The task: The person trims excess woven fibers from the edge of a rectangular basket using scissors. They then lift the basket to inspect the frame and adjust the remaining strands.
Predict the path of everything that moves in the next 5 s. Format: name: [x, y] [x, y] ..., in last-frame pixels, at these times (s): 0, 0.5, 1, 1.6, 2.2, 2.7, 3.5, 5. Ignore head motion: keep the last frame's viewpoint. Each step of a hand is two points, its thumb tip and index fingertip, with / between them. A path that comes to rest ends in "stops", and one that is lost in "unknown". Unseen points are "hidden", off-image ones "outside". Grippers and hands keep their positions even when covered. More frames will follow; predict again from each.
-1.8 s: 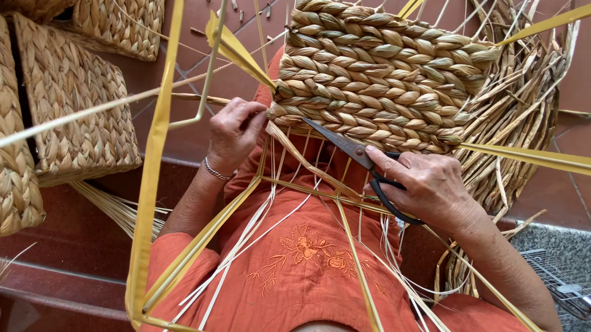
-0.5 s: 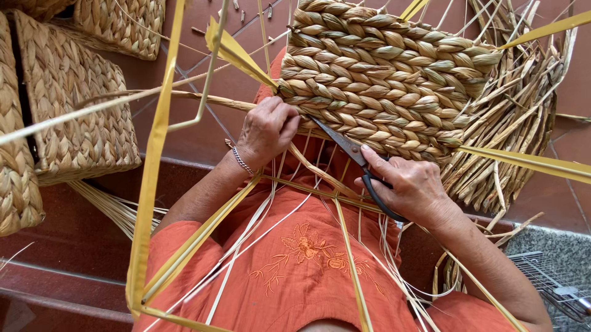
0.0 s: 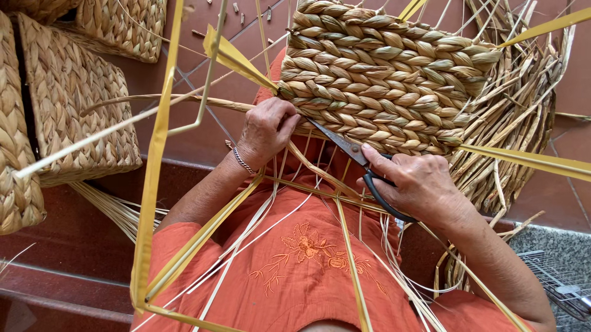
black-handled scissors: [357, 153] [363, 155] [366, 132] [358, 119] [368, 101] [360, 83] [349, 81] [405, 137]
yellow wire basket frame with woven base: [380, 83] [381, 80] [377, 78] [381, 76] [378, 77] [379, 79] [382, 82] [397, 99]
left hand: [296, 116]/[291, 113] [289, 123]/[294, 115] [298, 124]/[296, 118] [300, 122]/[297, 116] [271, 59]/[272, 57] [296, 21]/[288, 22] [304, 18]/[295, 19] [389, 76]/[388, 71]
right hand: [362, 183]/[363, 148] [376, 186]/[370, 151] [366, 163]/[376, 124] [360, 148]/[368, 109] [369, 132]/[381, 94] [360, 114]/[371, 73] [356, 112]/[359, 71] [398, 167]/[419, 130]

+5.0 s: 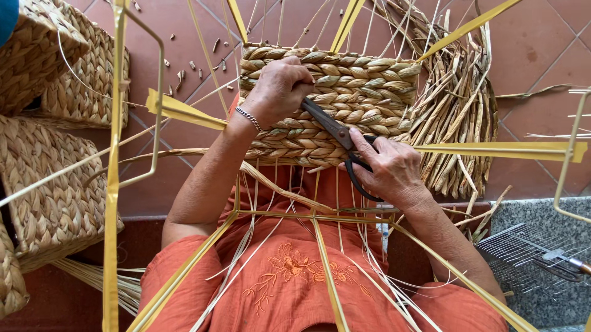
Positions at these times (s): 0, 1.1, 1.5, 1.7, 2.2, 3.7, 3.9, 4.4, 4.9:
black-handled scissors: [344, 137] [382, 166] [394, 161] [391, 154] [389, 155] [375, 142] [373, 145] [406, 174] [413, 174]
yellow wire basket frame with woven base: [328, 106] [319, 109] [321, 108] [322, 110] [323, 109] [323, 110] [322, 110] [316, 109] [321, 109]
left hand: [312, 88]/[310, 84] [333, 81]/[329, 76] [347, 93]/[342, 92] [350, 94]/[345, 93] [350, 95]/[347, 93] [345, 79]/[343, 78] [343, 78]/[341, 76] [345, 103]/[379, 90] [367, 107]/[384, 103]
right hand: [347, 166]/[352, 128] [372, 193]/[391, 153] [384, 190]/[411, 157] [384, 183]/[407, 149] [381, 185]/[404, 150] [361, 170]/[389, 134] [363, 170]/[388, 137] [392, 198]/[413, 167] [400, 198]/[427, 171]

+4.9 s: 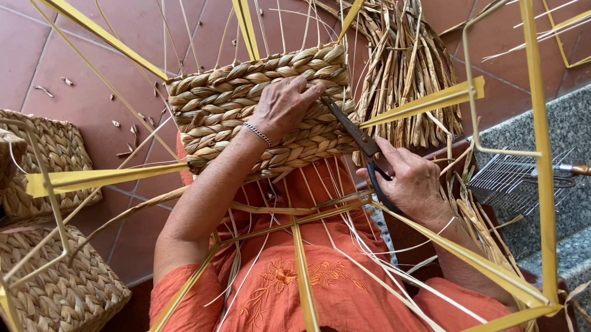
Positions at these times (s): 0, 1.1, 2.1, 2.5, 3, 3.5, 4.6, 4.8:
black-handled scissors: [367, 146] [355, 134] [380, 149] [372, 169] [359, 173] [362, 178] [334, 172] [332, 173]
yellow wire basket frame with woven base: [263, 113] [262, 112] [256, 113] [256, 113] [252, 120] [254, 121] [251, 118] [248, 120]
left hand: [305, 95]/[320, 85] [307, 90]/[312, 85] [260, 74]/[261, 76] [285, 162]/[284, 154] [296, 168]/[292, 168] [297, 167]/[292, 164] [268, 191]/[260, 192] [266, 190]/[257, 191]
right hand: [361, 173]/[378, 138] [355, 161]/[369, 129] [377, 172]/[389, 137] [380, 192]/[380, 158] [374, 188]/[363, 161] [374, 195]/[367, 164] [352, 180]/[332, 160] [350, 180]/[330, 158]

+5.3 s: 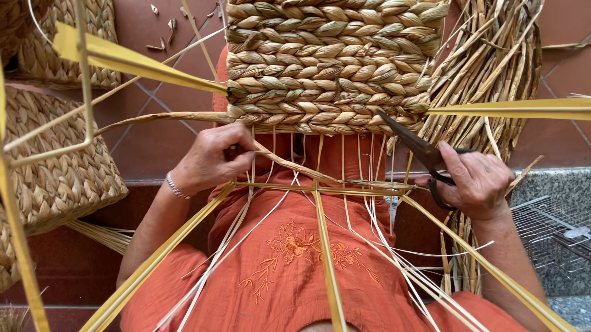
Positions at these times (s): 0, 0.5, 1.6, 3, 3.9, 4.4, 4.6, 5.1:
black-handled scissors: [429, 157] [456, 154] [492, 40] hidden hidden hidden hidden hidden
yellow wire basket frame with woven base: [331, 65] [331, 65] outside [306, 21] [301, 10] [282, 34] [288, 37] outside
left hand: [249, 153]/[246, 150] [196, 176]/[206, 150] outside outside/[226, 15] outside outside outside outside
right hand: [420, 173]/[443, 143] [434, 173]/[468, 157] [490, 43]/[475, 61] outside [343, 19]/[334, 21] [269, 67]/[279, 80] [300, 66]/[305, 51] outside

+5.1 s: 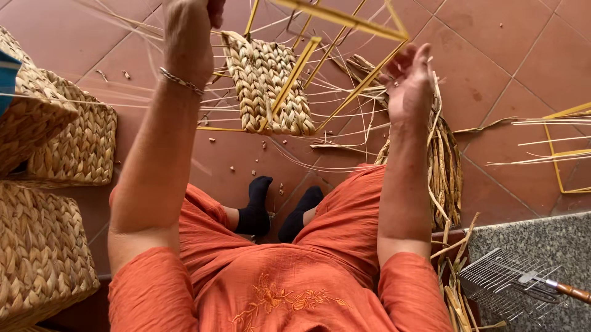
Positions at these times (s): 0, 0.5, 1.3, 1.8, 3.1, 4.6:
yellow wire basket frame with woven base: [268, 85] [279, 93] [276, 101] [275, 98] [274, 89] [276, 78]
left hand: outside/[214, 5] [197, 99]/[198, 103] [208, 108]/[208, 108] [207, 90]/[207, 83] [223, 96]/[225, 97] [222, 45]/[226, 44]
right hand: [434, 49]/[411, 48] [358, 85]/[352, 95] [333, 107]/[334, 99] [339, 110]/[335, 106] [330, 111]/[327, 106] [337, 108]/[333, 105]

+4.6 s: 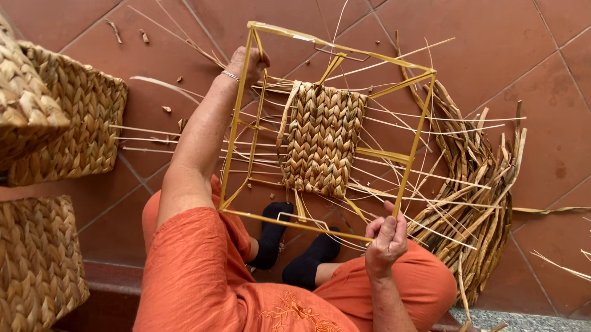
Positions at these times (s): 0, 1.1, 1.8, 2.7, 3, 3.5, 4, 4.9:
yellow wire basket frame with woven base: [323, 138] [329, 152] [324, 155] [326, 149] [327, 149] [323, 152] [319, 157] [318, 175]
left hand: [264, 65]/[270, 65] [272, 53]/[277, 56] [331, 45]/[325, 52] [337, 56]/[329, 55] [329, 50]/[325, 50] [398, 109]/[394, 123] [393, 114]/[384, 118] [336, 213]/[339, 210]
right hand: [393, 219]/[386, 205] [390, 210]/[383, 197] [380, 209]/[373, 195] [381, 204]/[374, 191] [381, 203]/[373, 190] [380, 201]/[366, 193] [375, 203]/[367, 199] [357, 223]/[364, 217]

